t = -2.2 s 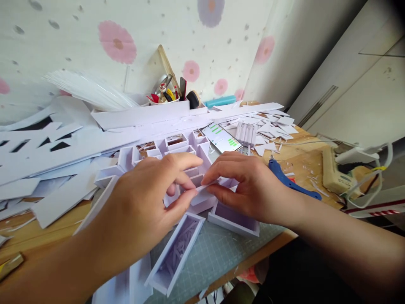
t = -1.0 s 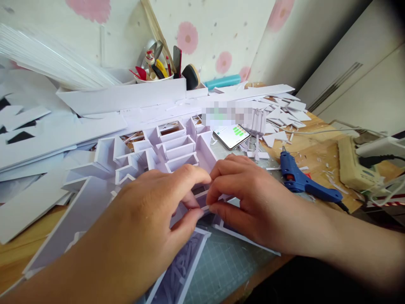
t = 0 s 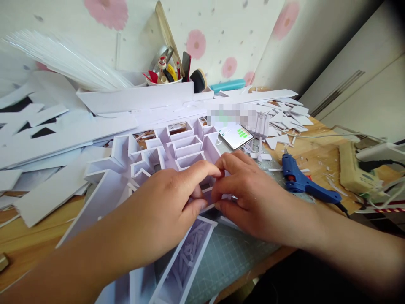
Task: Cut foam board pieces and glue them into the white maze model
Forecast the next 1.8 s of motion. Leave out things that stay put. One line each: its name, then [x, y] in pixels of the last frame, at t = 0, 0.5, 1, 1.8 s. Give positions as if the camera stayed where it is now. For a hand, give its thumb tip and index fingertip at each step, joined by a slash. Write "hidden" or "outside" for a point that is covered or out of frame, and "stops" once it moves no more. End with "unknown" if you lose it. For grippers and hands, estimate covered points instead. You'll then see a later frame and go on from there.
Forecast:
small white foam wall piece: [208, 209] [217, 208] [215, 208] [218, 214]
left hand: [201, 196]/[223, 184] [202, 200]/[218, 191] [206, 202]/[219, 211] [212, 204]/[220, 199]
right hand: [216, 198]/[214, 210] [248, 185]/[238, 189] [241, 199]/[232, 198] [267, 191]/[254, 184]

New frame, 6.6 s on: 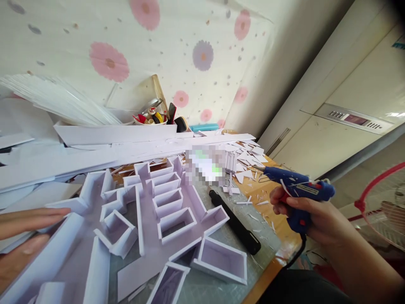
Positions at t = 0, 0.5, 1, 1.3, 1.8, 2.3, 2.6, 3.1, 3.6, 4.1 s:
blue hot glue gun: [301, 189] [290, 185] [296, 226] [317, 299] hidden [349, 289] [359, 282] [368, 290] [353, 280] [358, 266]
right hand: [285, 198]/[277, 195] [277, 198]/[269, 196] [279, 258]/[259, 239] unknown

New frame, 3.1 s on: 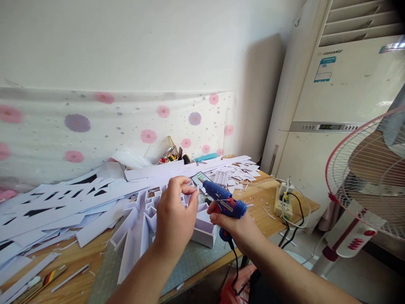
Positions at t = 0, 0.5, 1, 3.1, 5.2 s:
blue hot glue gun: [225, 201] [226, 202] [230, 198] [260, 184] hidden
left hand: [192, 191]/[189, 183] [201, 188]/[202, 183] [198, 195]/[185, 187] [128, 185]/[127, 176] [109, 194]/[107, 188]
right hand: [209, 218]/[211, 213] [210, 217]/[211, 213] [215, 213]/[216, 211] [244, 185]/[249, 185] unknown

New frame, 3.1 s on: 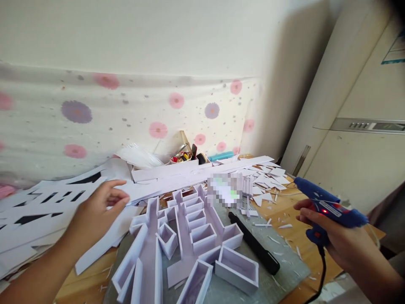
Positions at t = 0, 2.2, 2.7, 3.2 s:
blue hot glue gun: [326, 209] hidden [318, 211] hidden
long white foam board strip: [51, 230] [51, 230] outside outside
left hand: [135, 196]/[133, 182] [112, 201]/[109, 193] [112, 214]/[113, 202] [111, 214]/[111, 202]

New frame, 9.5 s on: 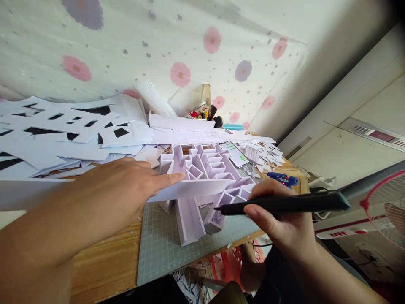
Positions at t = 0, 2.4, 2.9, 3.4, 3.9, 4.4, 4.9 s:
black utility knife: [285, 203] [281, 209] [308, 194] [276, 181] [293, 181] [280, 193] [279, 173]
long white foam board strip: [152, 191] [195, 206] [167, 185] [141, 166] [118, 148] stops
rectangular white foam board piece: hidden hidden [295, 200] [260, 182] [228, 169] [244, 178] [230, 172]
right hand: [239, 208]/[250, 206] [263, 215]/[254, 186] [286, 179]/[283, 164] [262, 177]/[266, 159] [269, 176]/[277, 162] [254, 185]/[254, 171] [283, 189]/[278, 157]

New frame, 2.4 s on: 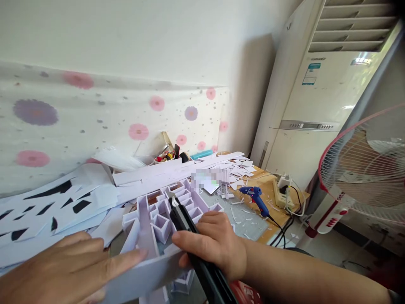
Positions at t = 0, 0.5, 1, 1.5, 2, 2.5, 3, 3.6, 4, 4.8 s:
black utility knife: [197, 252] [233, 220] [222, 210] [235, 204] [224, 223] [218, 204] [212, 226] [215, 229] [214, 225] [218, 206]
long white foam board strip: [130, 280] [102, 267] [77, 256] [54, 245] stops
rectangular white foam board piece: hidden [219, 233] [207, 217] [183, 213] [186, 223] [172, 221] [181, 230] [184, 239] [184, 240] [188, 255]
right hand: [179, 267]/[172, 239] [212, 214]/[208, 201] [210, 211]/[207, 194] [217, 207]/[219, 192] [200, 224]/[202, 208] [223, 219]/[215, 189] [216, 236]/[200, 210] [216, 246]/[201, 225] [216, 241]/[202, 223] [217, 218]/[207, 205]

